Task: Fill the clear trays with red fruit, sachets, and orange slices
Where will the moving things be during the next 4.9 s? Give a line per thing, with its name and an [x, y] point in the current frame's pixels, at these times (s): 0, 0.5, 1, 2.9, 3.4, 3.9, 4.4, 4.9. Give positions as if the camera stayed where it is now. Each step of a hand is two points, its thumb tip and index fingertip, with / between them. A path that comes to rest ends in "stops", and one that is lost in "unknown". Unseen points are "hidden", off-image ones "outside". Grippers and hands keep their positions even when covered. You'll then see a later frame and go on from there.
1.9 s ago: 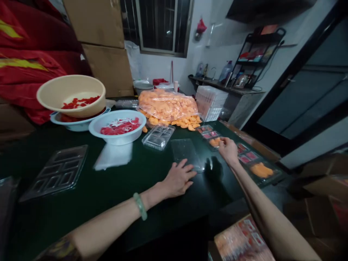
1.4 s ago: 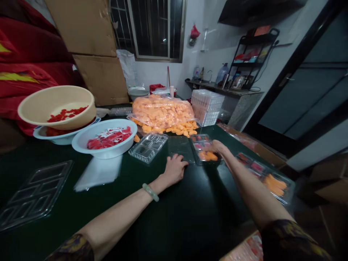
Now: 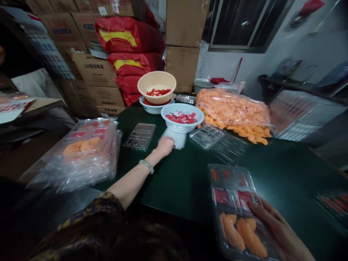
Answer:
filled clear food tray: [237, 208] [228, 203] [231, 205] [172, 120] [175, 119] [226, 209] outside [211, 258]
clear plastic bag: hidden hidden hidden [177, 144] [177, 151] [181, 157] [192, 164] [193, 166]
left hand: [173, 148]/[173, 147] [181, 139]/[172, 142] [179, 144]/[177, 142] [175, 140]/[172, 145] [180, 161]/[177, 166] [195, 171]/[191, 172] [203, 182]/[200, 184] [204, 180]/[199, 184]
right hand: [249, 206]/[248, 192] [236, 196]/[233, 188] [238, 197]/[236, 189] [181, 122]/[181, 121] [181, 120]/[180, 118] [237, 193]/[224, 177] [238, 249]/[223, 229] [224, 240]/[210, 220]

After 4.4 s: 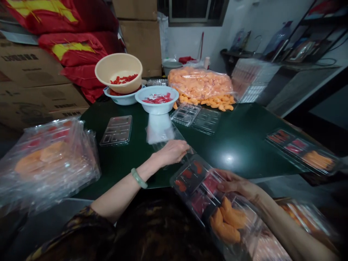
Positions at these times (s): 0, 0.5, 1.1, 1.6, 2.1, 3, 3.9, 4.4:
filled clear food tray: [212, 200] [201, 200] [198, 194] [198, 191] [197, 192] [190, 191] [182, 190] [177, 194]
clear plastic bag: [175, 141] [175, 142] [180, 143] [182, 141] [182, 141] [180, 146] [175, 147] [179, 153]
left hand: [187, 152]/[185, 155] [188, 150]/[184, 155] [191, 157]/[189, 162] [174, 154]/[175, 154] [172, 155]/[169, 159] [161, 152]/[165, 154] [158, 156]/[162, 157] [165, 174]/[169, 178]
right hand: [220, 187]/[208, 180] [210, 185]/[198, 177] [204, 180]/[198, 155] [205, 178]/[197, 157] [205, 178]/[197, 157] [200, 178]/[197, 158] [193, 178]/[196, 162] [192, 190]/[199, 174]

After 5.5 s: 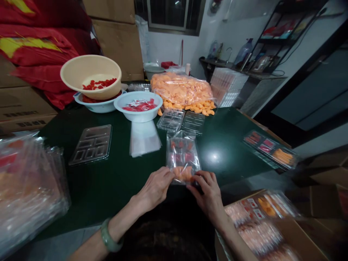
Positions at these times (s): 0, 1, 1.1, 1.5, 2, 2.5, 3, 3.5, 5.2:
filled clear food tray: [182, 159] [176, 154] [177, 154] [178, 153] [181, 154] [184, 157] [184, 156] outside hidden
filled clear food tray: [270, 149] [270, 149] [270, 149] [270, 149] [270, 149] [270, 149] [270, 149] hidden [258, 149]
clear plastic bag: [182, 156] [176, 156] [177, 155] [178, 155] [180, 157] [184, 162] [186, 161] outside hidden
left hand: [171, 179]/[176, 182] [164, 189]/[172, 185] [170, 186]/[178, 178] [181, 172]/[180, 173] [161, 179]/[165, 183] [176, 161]/[169, 161] [177, 163]/[170, 165] unknown
right hand: [190, 185]/[190, 179] [182, 178]/[180, 176] [188, 181]/[183, 177] [195, 179]/[190, 184] [198, 187]/[191, 185] [208, 191]/[200, 180] [212, 195]/[208, 187] [164, 176]/[162, 165] [260, 145]/[264, 146]

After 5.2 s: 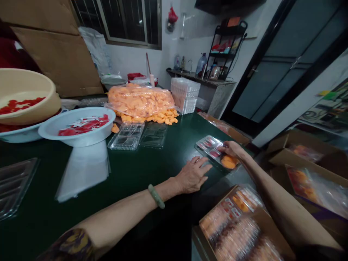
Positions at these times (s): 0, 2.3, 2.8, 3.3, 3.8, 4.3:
filled clear food tray: [219, 152] [146, 206] [144, 209] [131, 222] [88, 238] [42, 242]
clear plastic bag: hidden hidden hidden [87, 170] [84, 172] [77, 172]
left hand: [205, 179]/[212, 169] [81, 185]/[85, 179] [91, 182]/[83, 178] [79, 164]/[80, 166] [62, 176]/[73, 168] [77, 174]/[75, 182]
right hand: [218, 148]/[222, 149] [173, 181]/[177, 174] [173, 184]/[177, 176] [160, 186]/[163, 181] [125, 197]/[129, 193] [73, 205]/[82, 198]

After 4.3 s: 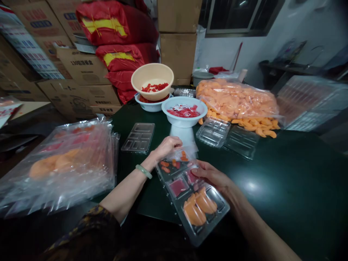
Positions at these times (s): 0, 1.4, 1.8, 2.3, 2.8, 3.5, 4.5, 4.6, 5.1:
filled clear food tray: [190, 188] [199, 183] [197, 181] [198, 174] [196, 172] [196, 172] [186, 172] [184, 171] [182, 164]
left hand: [184, 147]/[179, 151] [184, 145]/[183, 150] [185, 145]/[190, 146] [183, 143]/[189, 143] [182, 144]/[186, 143] [169, 149]/[169, 153] [166, 155]/[164, 163] [166, 157]/[164, 165] [163, 160]/[161, 168]
right hand: [193, 172]/[190, 167] [197, 166]/[192, 157] [195, 164]/[201, 151] [196, 159]/[199, 144] [195, 158]/[194, 143] [198, 159]/[195, 146] [193, 160]/[198, 159] [192, 161]/[198, 161] unknown

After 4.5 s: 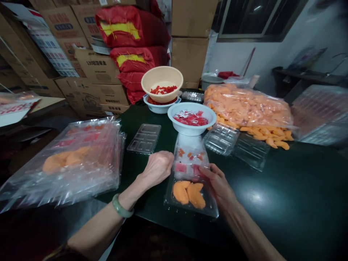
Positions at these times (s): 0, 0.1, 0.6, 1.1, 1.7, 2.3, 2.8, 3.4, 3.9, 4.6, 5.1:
filled clear food tray: [190, 178] [189, 177] [186, 169] [184, 163] [179, 181] [185, 174] [185, 170] [183, 171] [179, 178] [238, 209] [269, 214]
clear plastic bag: [190, 156] [189, 156] [186, 156] [184, 149] [184, 158] [188, 158] [186, 164] [183, 167] [179, 176] [238, 207] [269, 214]
left hand: [171, 159]/[169, 167] [171, 161]/[168, 169] [168, 164]/[165, 171] [165, 154]/[164, 159] [165, 165]/[160, 174] [164, 168]/[165, 176] [162, 177]/[162, 187] [159, 184]/[157, 192] [155, 191]/[152, 201] [209, 210]/[203, 219] [232, 223]/[231, 229]

